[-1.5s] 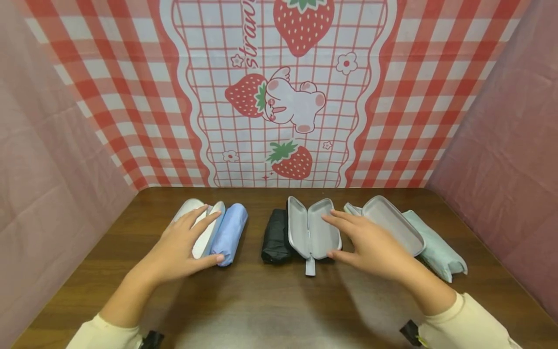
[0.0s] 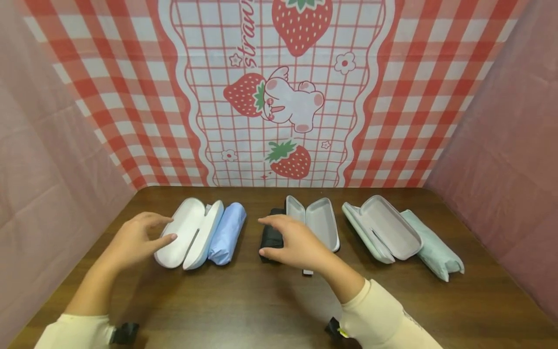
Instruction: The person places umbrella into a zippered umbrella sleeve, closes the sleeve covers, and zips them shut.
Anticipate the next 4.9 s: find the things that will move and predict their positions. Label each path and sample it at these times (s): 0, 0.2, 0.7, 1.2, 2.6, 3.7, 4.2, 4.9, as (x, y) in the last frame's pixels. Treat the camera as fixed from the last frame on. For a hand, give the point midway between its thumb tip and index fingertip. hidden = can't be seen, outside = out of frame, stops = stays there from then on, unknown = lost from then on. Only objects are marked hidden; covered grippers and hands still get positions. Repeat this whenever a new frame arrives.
folded blue umbrella: (228, 233) (228, 233) (228, 233) (228, 233) (227, 234) (224, 231) (226, 238) (212, 241)
right hand: (265, 235) (258, 232) (247, 227) (238, 221) (237, 224) (234, 222) (234, 228) (223, 233)

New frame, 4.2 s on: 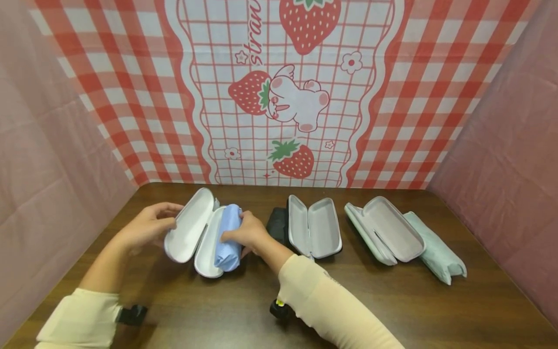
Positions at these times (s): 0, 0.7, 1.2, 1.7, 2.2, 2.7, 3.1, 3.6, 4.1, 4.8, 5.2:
light blue zippered case: (197, 236) (197, 236) (195, 237) (196, 237) (205, 237) (210, 239) (209, 240) (205, 244) (203, 244) (204, 246) (206, 250)
folded blue umbrella: (229, 237) (215, 240) (211, 240) (207, 239) (212, 241) (214, 249) hidden hidden hidden hidden hidden
left hand: (188, 216) (189, 216) (187, 218) (198, 221) (209, 223) (214, 231) (213, 234) (209, 241) (206, 243) (198, 241) (200, 247)
right hand: (236, 226) (226, 232) (234, 231) (228, 237) (238, 232) (247, 218) (245, 215) (244, 222) (239, 228) (243, 232) (244, 231)

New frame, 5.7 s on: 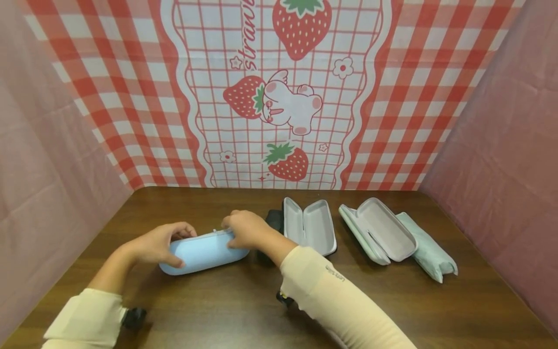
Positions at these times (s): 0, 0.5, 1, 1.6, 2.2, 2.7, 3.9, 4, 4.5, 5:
left hand: (198, 250) (198, 250) (198, 250) (199, 246) (221, 235) (223, 236) (188, 235) (183, 234) (170, 234) (173, 232)
right hand: (232, 236) (232, 241) (234, 244) (231, 248) (232, 250) (233, 250) (237, 247) (237, 246) (232, 246) (228, 244)

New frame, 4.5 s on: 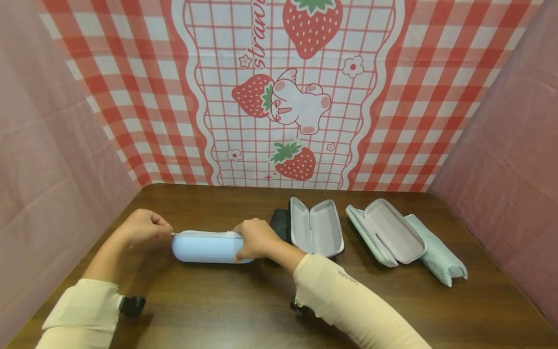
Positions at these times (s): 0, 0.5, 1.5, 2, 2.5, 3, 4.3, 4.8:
left hand: (178, 232) (181, 230) (182, 231) (179, 232) (180, 235) (184, 230) (205, 229) (210, 226)
right hand: (239, 245) (235, 243) (229, 240) (231, 237) (232, 239) (226, 243) (218, 235) (223, 235)

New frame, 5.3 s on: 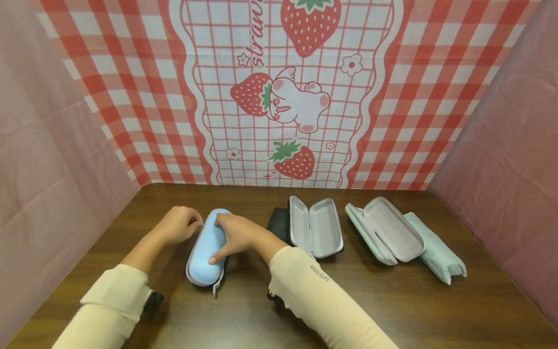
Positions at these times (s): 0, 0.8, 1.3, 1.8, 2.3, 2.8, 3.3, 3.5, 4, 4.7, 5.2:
light blue zippered case: (209, 247) (209, 245) (213, 241) (210, 240) (213, 236) stops
left hand: (207, 222) (193, 246) (185, 251) (183, 235) (178, 235) (188, 242) (190, 249) (189, 246) (204, 236) (238, 232) (263, 230)
right hand: (218, 240) (216, 238) (218, 234) (229, 233) (229, 230) (231, 232) (230, 233) (234, 234) (242, 235) (269, 231) (310, 218)

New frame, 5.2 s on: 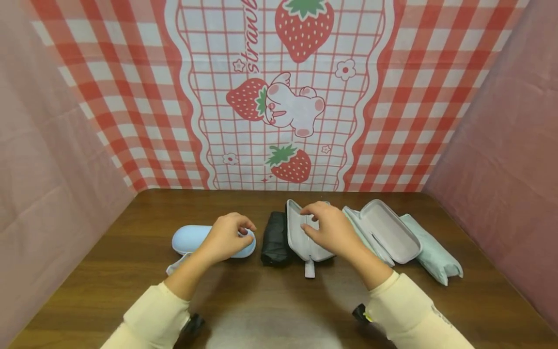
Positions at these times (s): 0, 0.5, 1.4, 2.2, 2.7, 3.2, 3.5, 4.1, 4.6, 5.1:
folded black umbrella: (275, 238) (275, 238) (276, 239) (276, 237) (280, 228) (288, 241) (291, 242) (296, 244) stops
left hand: (260, 234) (274, 227) (289, 224) (290, 224) (294, 214) (302, 229) (305, 232) (302, 227) (300, 232) (296, 239)
right hand: (306, 220) (333, 223) (340, 222) (345, 218) (343, 219) (335, 222) stops

